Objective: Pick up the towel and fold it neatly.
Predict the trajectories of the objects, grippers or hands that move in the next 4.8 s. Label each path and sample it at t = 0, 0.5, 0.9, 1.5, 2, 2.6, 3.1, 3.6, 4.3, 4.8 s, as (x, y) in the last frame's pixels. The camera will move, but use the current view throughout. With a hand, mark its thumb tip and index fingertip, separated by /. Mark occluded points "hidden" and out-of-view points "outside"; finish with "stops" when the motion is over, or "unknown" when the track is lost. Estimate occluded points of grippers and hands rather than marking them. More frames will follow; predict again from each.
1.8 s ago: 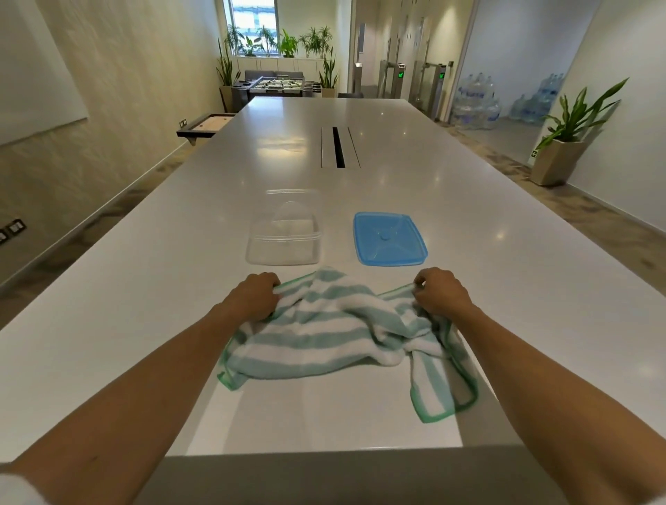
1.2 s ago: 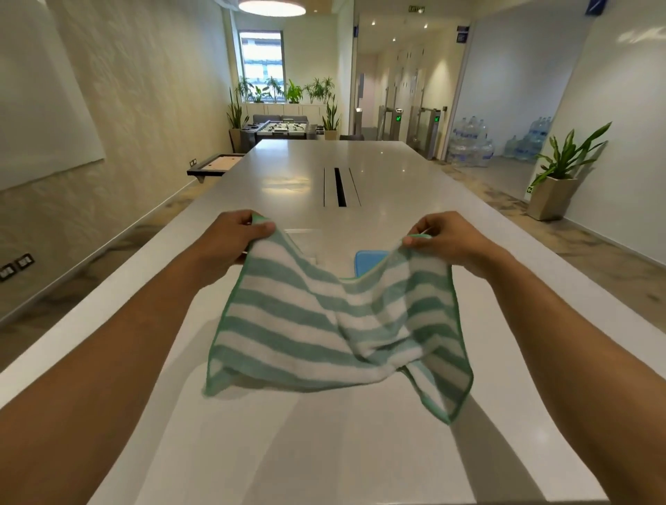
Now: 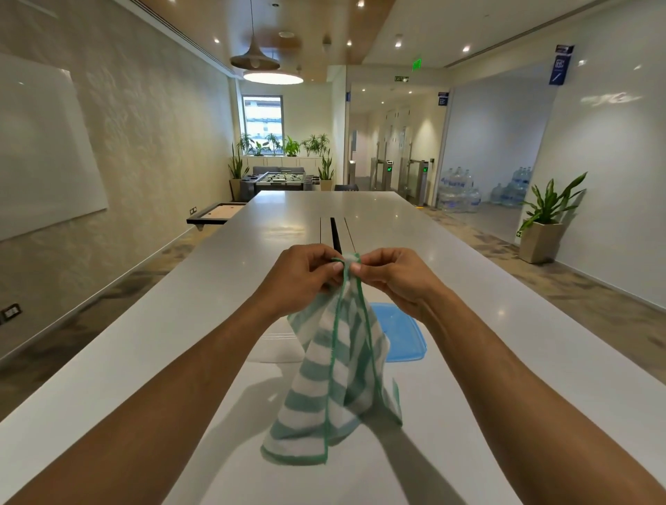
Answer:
green and white striped towel: (335, 359) (336, 358) (337, 362) (360, 318) (364, 318) (358, 322) (337, 352) (370, 332) (377, 313) (357, 352)
left hand: (340, 263)/(345, 263) (344, 261)/(340, 256) (345, 261)/(337, 258) (308, 301)/(298, 290) (284, 258)/(278, 252) (295, 234)/(295, 215) (342, 234)/(336, 211) (339, 302)/(335, 294) (263, 280)/(260, 278) (253, 258)/(250, 258)
right hand: (352, 269)/(353, 266) (346, 259)/(342, 261) (340, 275)/(340, 270) (406, 234)/(407, 232) (435, 234)/(433, 228) (436, 246)/(421, 235) (336, 229)/(337, 229) (399, 195)/(397, 199) (480, 217)/(478, 224) (463, 258)/(459, 254)

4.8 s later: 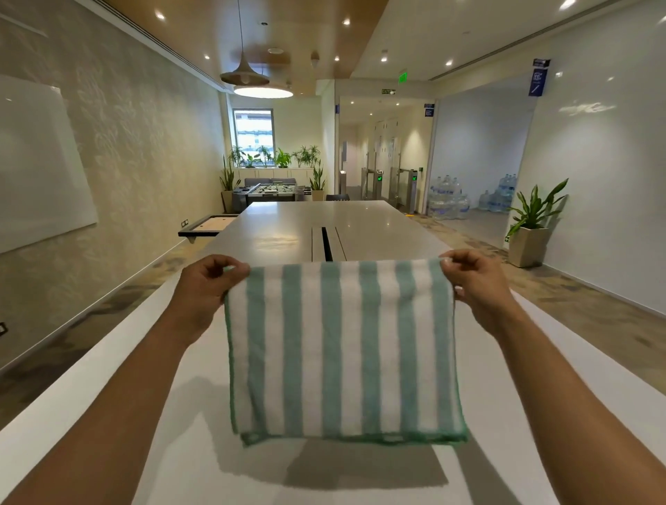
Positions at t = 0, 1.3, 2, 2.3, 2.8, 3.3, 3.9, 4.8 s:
green and white striped towel: (343, 352) (347, 338) (335, 323) (340, 319) (332, 360) (335, 338) (336, 335) (317, 373)
left hand: (244, 267)/(241, 267) (336, 255)/(337, 246) (342, 247)/(342, 227) (307, 253)/(268, 229) (317, 325)/(318, 321) (294, 308)/(299, 305) (288, 313)/(301, 296) (326, 353)/(329, 338)
right hand: (442, 262)/(439, 258) (338, 250)/(342, 241) (334, 305)/(338, 292) (352, 295)/(351, 292) (351, 330)/(345, 326) (367, 315)/(356, 302) (370, 314)/(359, 293) (340, 319)/(316, 315)

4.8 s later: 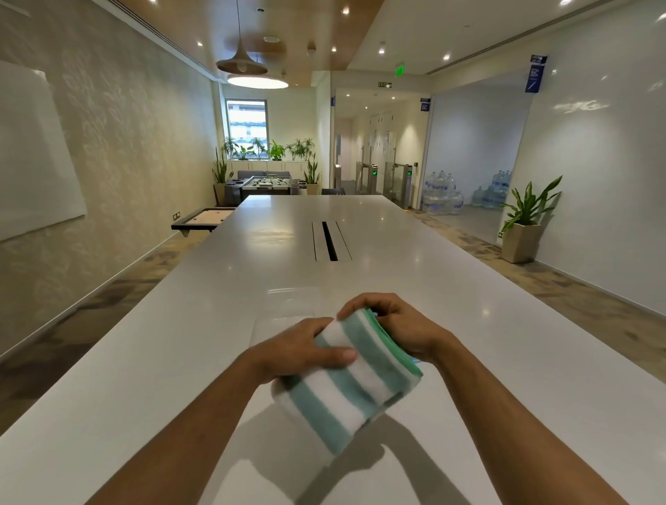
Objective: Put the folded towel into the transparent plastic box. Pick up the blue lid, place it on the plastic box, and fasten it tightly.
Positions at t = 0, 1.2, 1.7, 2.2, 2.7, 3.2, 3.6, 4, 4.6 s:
green and white striped towel: (346, 377) (332, 291) (300, 304) (294, 320) (298, 326) (308, 318) stops
blue plastic lid: (390, 324) (390, 324) (390, 324) (390, 324) (390, 324) (390, 324) (385, 332) (379, 300) (326, 271)
left hand: (356, 356)/(355, 339) (266, 301)/(259, 301) (270, 297)/(269, 297) (272, 298)/(271, 297) (272, 299)/(269, 298) (272, 299)/(271, 299) (272, 293)/(267, 300) (327, 265)/(326, 270) (298, 250)/(306, 250)
right hand: (365, 319)/(342, 315) (353, 277)/(360, 260) (304, 287)/(306, 276) (292, 311)/(292, 278) (292, 339)/(291, 307) (374, 301)/(381, 293) (383, 333)/(411, 326) (389, 286)/(387, 275) (322, 259)/(330, 249)

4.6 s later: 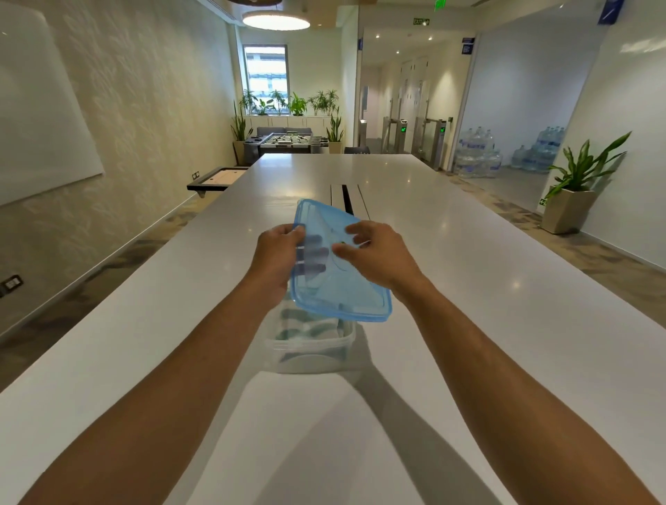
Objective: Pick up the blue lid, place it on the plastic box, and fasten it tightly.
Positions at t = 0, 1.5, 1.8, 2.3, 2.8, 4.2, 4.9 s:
blue plastic lid: (336, 264) (310, 302) stops
left hand: (301, 229)/(312, 230) (272, 283)/(272, 293) (272, 284)/(272, 295) (279, 259)/(284, 271) (284, 263)/(285, 276) (282, 282)/(269, 297) (272, 291)/(272, 314)
right hand: (332, 244)/(346, 228) (333, 283)/(347, 273) (334, 282)/(344, 268) (341, 261)/(338, 265) (339, 260)/(339, 270) (345, 284)/(353, 308) (351, 289)/(350, 312)

